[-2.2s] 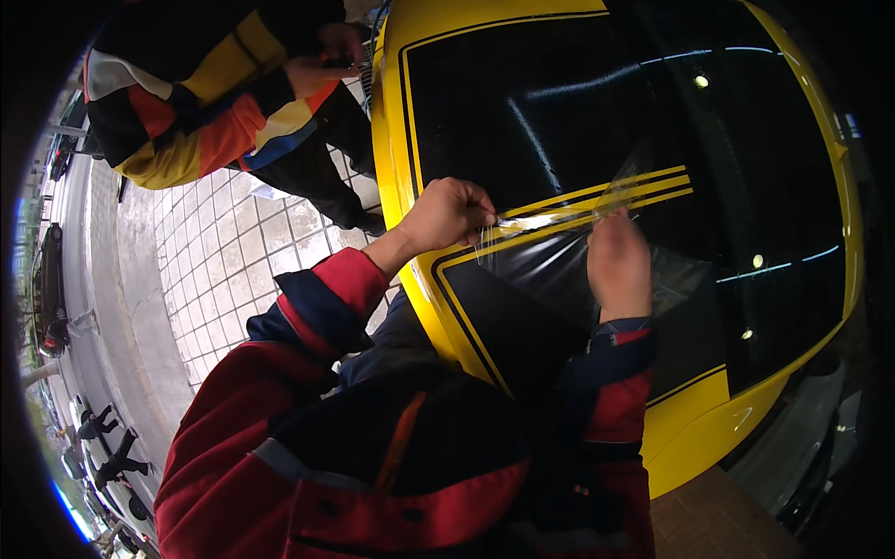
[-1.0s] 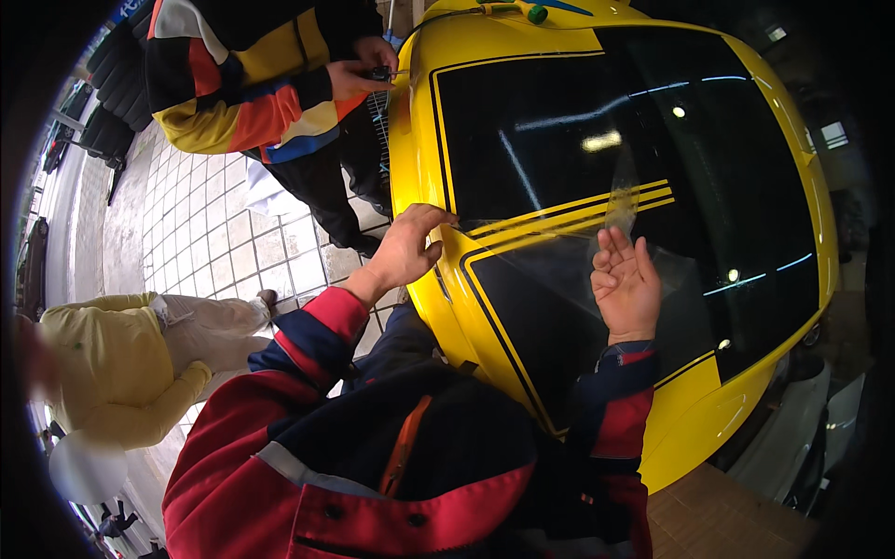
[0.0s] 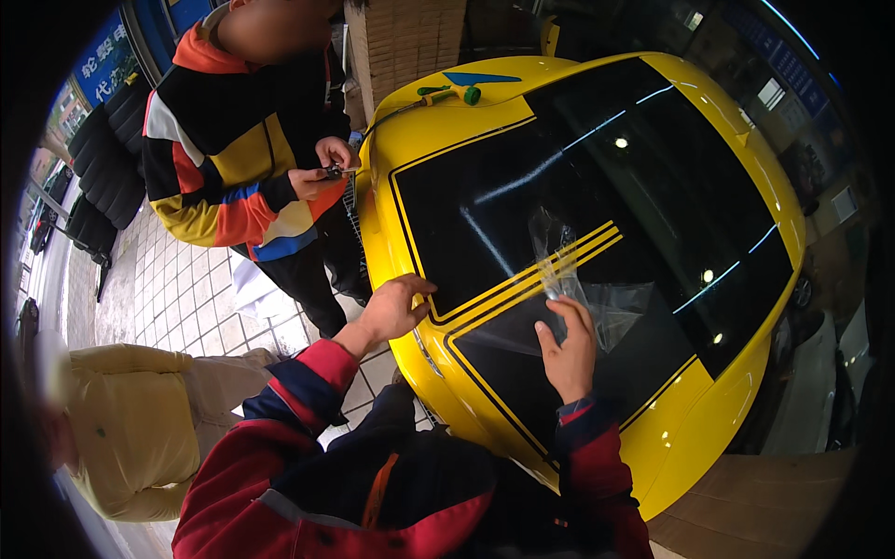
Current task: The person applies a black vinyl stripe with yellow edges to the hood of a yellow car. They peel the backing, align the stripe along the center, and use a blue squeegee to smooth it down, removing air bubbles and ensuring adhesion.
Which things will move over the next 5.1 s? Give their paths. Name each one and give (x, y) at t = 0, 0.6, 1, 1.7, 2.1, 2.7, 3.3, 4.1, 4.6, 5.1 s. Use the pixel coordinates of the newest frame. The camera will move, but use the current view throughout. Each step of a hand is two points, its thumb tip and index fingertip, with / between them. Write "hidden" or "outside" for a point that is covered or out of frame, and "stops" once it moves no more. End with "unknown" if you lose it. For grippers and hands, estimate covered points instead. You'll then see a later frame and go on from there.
blue plastic squeegee: (474, 78) (494, 74) (486, 78) (529, 36) (460, 253) (453, 169) (406, 221) (409, 224) (413, 211) (414, 223)
left hand: (422, 306)/(432, 291) (473, 76)/(472, 74) (473, 91)/(468, 82) (540, 81)/(530, 77) (476, 328)/(503, 291) (446, 336)/(449, 289) (428, 351)/(435, 314) stops
right hand: (540, 325)/(551, 306) (463, 372)/(468, 369) (457, 376)/(464, 374) (474, 337)/(478, 338) (445, 318)/(460, 297) (484, 218)/(494, 220) (447, 253)/(450, 247) (448, 245)/(451, 240) (452, 227)/(455, 225) (451, 238)/(456, 237)

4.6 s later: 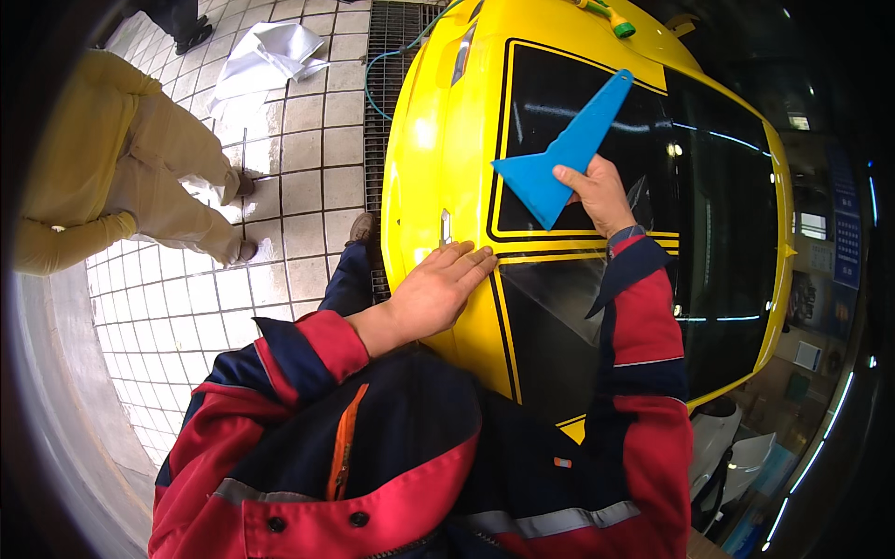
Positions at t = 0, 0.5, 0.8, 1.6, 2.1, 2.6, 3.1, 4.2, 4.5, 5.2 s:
blue plastic squeegee: (565, 157) (561, 171) (586, 174) (551, 164) (574, 231) (563, 127) (538, 80) (590, 190) (540, 111) (625, 108)
left hand: (464, 287)/(493, 255) (464, 288)/(493, 257) (466, 288)/(493, 257) (472, 253)/(467, 212) (496, 217)/(530, 198) (466, 179)/(493, 136) (439, 169)/(485, 135) (516, 87)/(550, 74) (511, 74)/(546, 68) (511, 72)/(541, 68)
right hand: (556, 166)/(553, 160) (548, 177)/(547, 173) (564, 176)/(565, 175) (529, 168)/(528, 166) (555, 216)/(558, 192) (534, 112)/(544, 100) (508, 71)/(520, 62) (581, 155)/(594, 162) (546, 107)/(565, 92) (630, 100)/(637, 90)

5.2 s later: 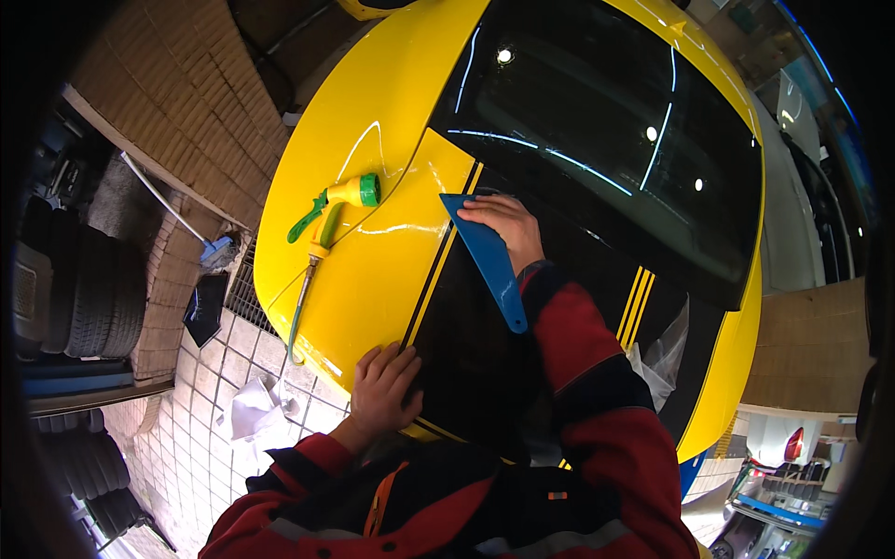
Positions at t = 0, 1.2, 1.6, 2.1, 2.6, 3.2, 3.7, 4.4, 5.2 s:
blue plastic squeegee: (485, 252) (493, 274) (493, 248) (487, 277) (485, 230) (557, 238) (536, 229) (529, 221) (534, 354)
left hand: (416, 393)/(418, 361) (448, 338)/(440, 283) unknown
right hand: (473, 230)/(463, 212) (484, 256)/(474, 233) (487, 230)/(477, 208) (488, 254)/(481, 230) (489, 213)/(485, 189) (529, 231)/(541, 211) (515, 223)/(534, 195) (508, 208)/(533, 188) (520, 349)/(545, 325)

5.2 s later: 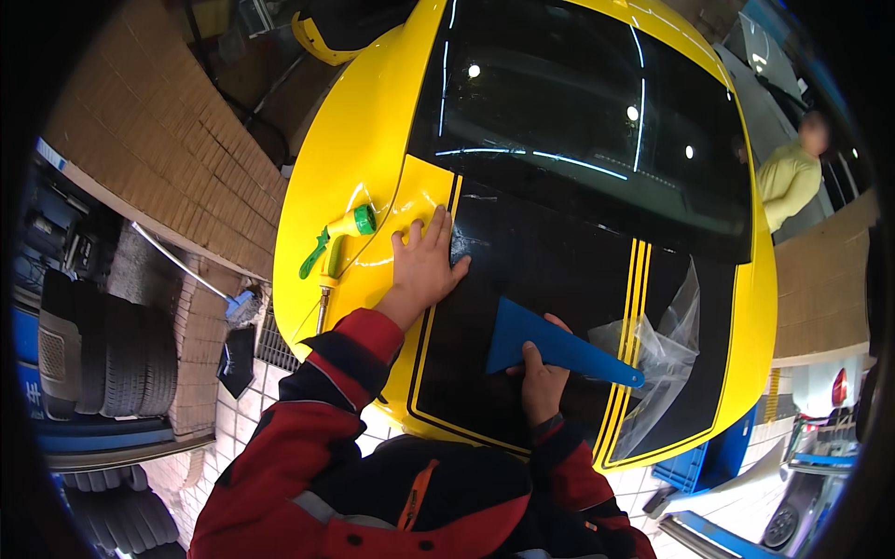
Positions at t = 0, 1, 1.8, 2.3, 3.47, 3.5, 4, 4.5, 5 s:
clear plastic backing film: (660, 352) (660, 352) (660, 352) (660, 352) (678, 367) (675, 370) (670, 366) (665, 361) (655, 330)
blue plastic squeegee: (545, 344) (535, 359) (535, 347) (489, 381) (523, 357) (524, 357) (503, 379) stops
left hand: (462, 259)/(445, 215) (446, 209)/(442, 174) (465, 239)/(448, 203) (484, 369)/(486, 362) (524, 338)/(525, 315) (523, 338)/(523, 314) (647, 321)/(628, 301) (665, 328)/(647, 326) (656, 332)/(646, 333)
right hand: (530, 341)/(551, 314) (513, 360)/(528, 331) (515, 347)/(526, 322) (483, 382)/(487, 371) (662, 422)/(670, 408) (656, 422)/(664, 409) (639, 424)/(642, 416) (661, 409)/(664, 397) (644, 361)/(675, 349)

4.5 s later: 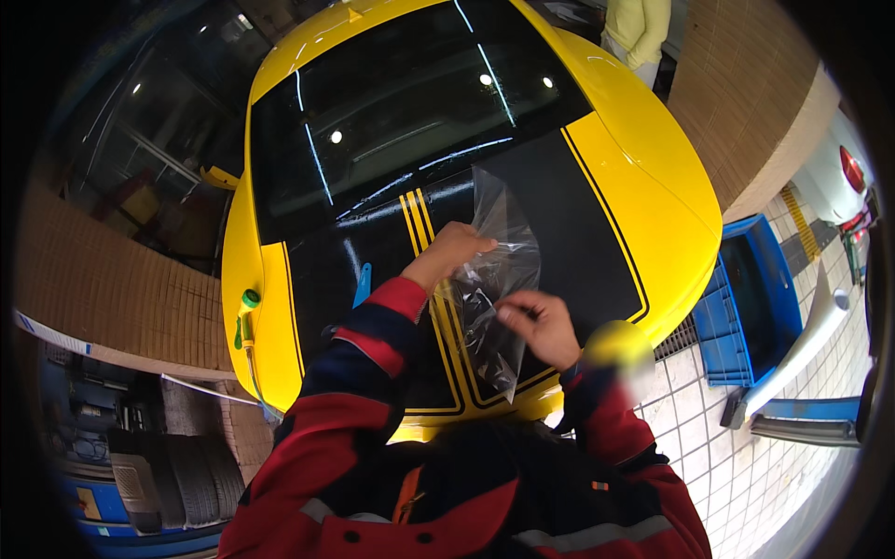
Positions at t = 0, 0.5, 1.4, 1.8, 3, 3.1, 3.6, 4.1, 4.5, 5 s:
clear plastic backing film: (496, 273) (484, 251) (472, 257) (467, 256) (457, 260) (456, 262) (445, 269) (431, 275) (435, 268) (436, 269)
left hand: (498, 241)/(482, 252) (486, 251)/(481, 258) (456, 267)/(454, 269) (448, 273)/(448, 274) (427, 286)/(430, 286) (426, 286)/(429, 287) (421, 291)/(413, 290) (452, 213)/(438, 215) (455, 222)/(442, 237) (437, 236)/(428, 251)
right hand: (500, 321)/(499, 308) (476, 285)/(517, 253) (441, 301)/(486, 260) (431, 307)/(477, 265) (411, 323)/(454, 272) (411, 324)/(453, 272) (457, 279)/(471, 261) (447, 253)/(486, 222) (435, 263)/(474, 230) (423, 277)/(459, 239)

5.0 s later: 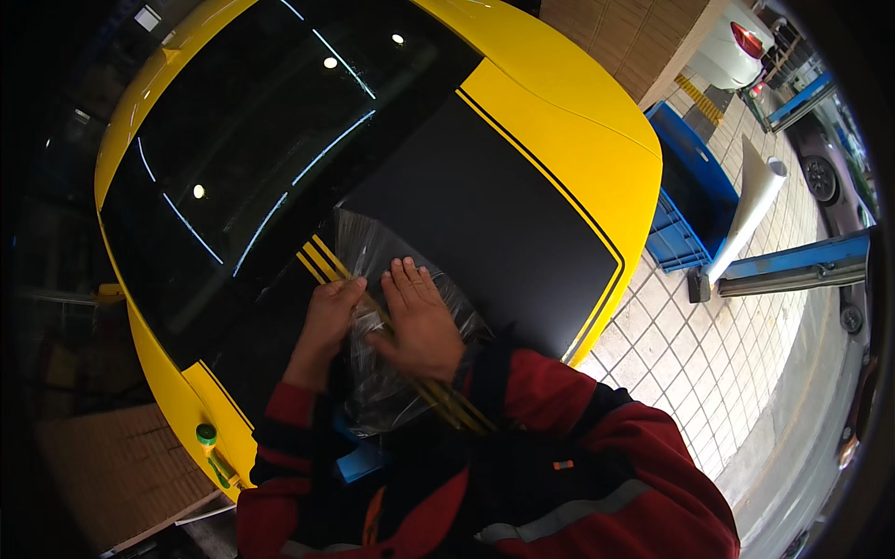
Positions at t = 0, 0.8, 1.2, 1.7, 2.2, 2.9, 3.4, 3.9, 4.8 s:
clear plastic backing film: (375, 314) (373, 331) (374, 335) (374, 340) (375, 346) (373, 349) (371, 352) (370, 356) (368, 361)
left hand: (359, 277)/(357, 300) (355, 304)/(368, 319) (356, 311)/(370, 322) (355, 320)/(368, 336) (353, 325)/(365, 341) (351, 333)/(358, 355) (349, 340)/(358, 361) (349, 345)/(357, 366) (348, 355)/(359, 375)
right hand: (370, 336)/(387, 273) (374, 357)/(380, 294) (376, 363)/(380, 299) unknown

